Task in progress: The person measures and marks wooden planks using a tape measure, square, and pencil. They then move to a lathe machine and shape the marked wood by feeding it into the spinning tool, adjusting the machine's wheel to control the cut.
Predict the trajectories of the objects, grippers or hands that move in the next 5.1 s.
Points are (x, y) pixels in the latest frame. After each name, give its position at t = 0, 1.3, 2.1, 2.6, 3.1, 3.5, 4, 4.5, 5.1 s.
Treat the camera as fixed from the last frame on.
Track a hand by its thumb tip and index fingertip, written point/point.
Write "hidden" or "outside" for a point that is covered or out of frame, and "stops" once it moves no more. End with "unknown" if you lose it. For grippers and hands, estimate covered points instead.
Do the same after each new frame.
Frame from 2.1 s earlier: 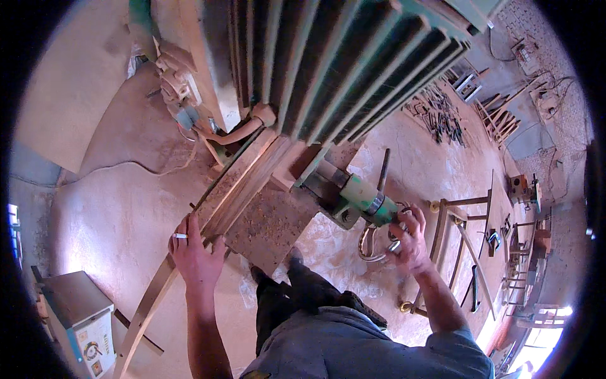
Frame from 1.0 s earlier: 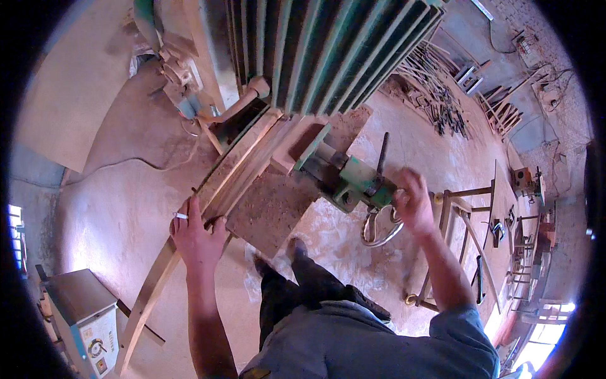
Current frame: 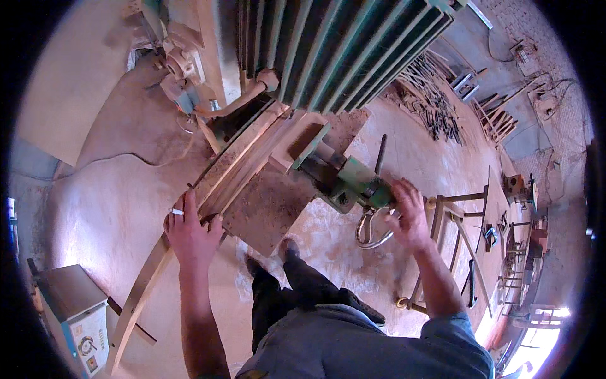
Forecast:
white cigarette: (176, 211) (290, 142) (308, 136) (307, 135) (312, 132) (310, 134) (310, 137) (309, 138) (304, 140)
small chrome clamp handwheel: (395, 205) (394, 207) (406, 209) (407, 210) (408, 208) (407, 208) (409, 211) (405, 208) (403, 209)
left hand: (211, 219)/(190, 192) (300, 161)/(308, 139) (310, 156)/(318, 140) (313, 156)/(319, 139) (316, 155)/(321, 139) (316, 155)/(321, 140) (315, 160)/(321, 143) stops
right hand: (391, 206)/(401, 180) (394, 210)/(404, 183) (419, 187)/(392, 196) (424, 192)/(399, 189) (410, 208)/(418, 184) (407, 211)/(417, 184) (423, 186)/(403, 190) (417, 203)/(417, 183) (411, 188)/(415, 166)

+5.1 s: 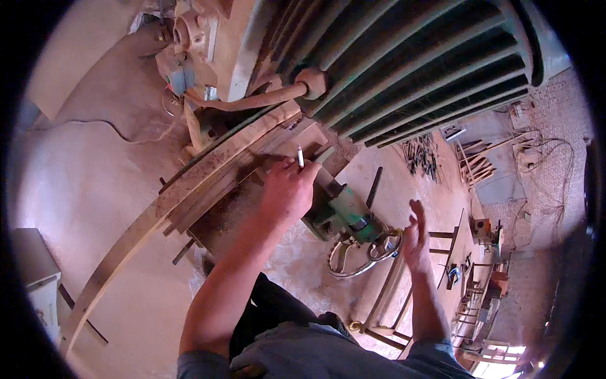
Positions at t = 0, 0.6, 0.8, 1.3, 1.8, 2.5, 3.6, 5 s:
white cigarette: (300, 156) (288, 155) (288, 155) (285, 154) (206, 219) (164, 335) (170, 328) (172, 328)
small chrome clamp handwheel: (385, 245) (379, 241) (377, 240) (378, 239) (377, 242) (385, 238) (387, 231) (387, 232)
left hand: (303, 179)/(314, 166) (300, 176)/(310, 164) (300, 179)/(310, 167) (300, 180)/(308, 166) (247, 226)/(252, 201) (192, 335)/(186, 323) stops
right hand: (398, 226)/(405, 205) (396, 209)/(393, 204) (379, 240)/(387, 220) (398, 212)/(390, 209) (366, 250)/(383, 228) (387, 235)/(397, 218) (403, 209)/(383, 214) (399, 223)/(400, 212)

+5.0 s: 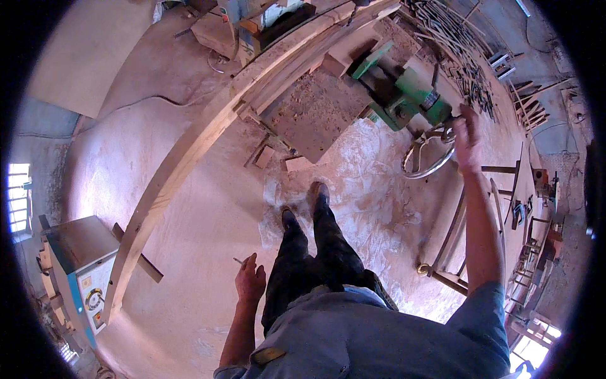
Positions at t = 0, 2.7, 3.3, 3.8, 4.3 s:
white cigarette: (239, 261) (250, 159) (247, 193) (246, 260) (256, 278)
short grooved wooden block: (265, 157) (258, 155) (257, 178) (276, 226) (311, 228)
left hand: (261, 268)/(254, 255) (263, 166)/(255, 157) (255, 189)/(259, 186) (266, 244)/(255, 230) (278, 249)/(279, 245)

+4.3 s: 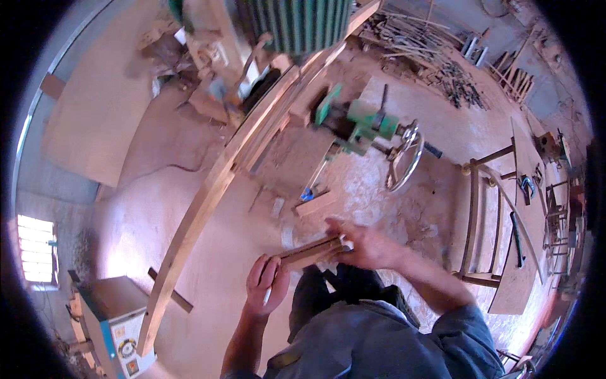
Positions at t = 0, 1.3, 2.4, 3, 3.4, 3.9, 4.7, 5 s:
white cigarette: (267, 296) (266, 164) (269, 163) (270, 162) (268, 162) (268, 164) (269, 161) (273, 154)
short grooved wooden block: (311, 253) (300, 150) (302, 144) (302, 142) (302, 142) (301, 144) (303, 141) (305, 137)
left hand: (283, 271)/(282, 266) (295, 171)/(283, 158) (297, 166)/(286, 155) (297, 165)/(286, 154) (297, 167)/(286, 154) (297, 168)/(284, 156) (299, 164)/(286, 152) (303, 155)/(290, 144)
right hand: (335, 260)/(331, 233) (397, 161)/(407, 129) (412, 129)/(407, 136) (408, 137)/(409, 128) (411, 128)/(408, 134) (404, 144)/(412, 127) (403, 140)/(406, 129) (404, 141)/(410, 127)

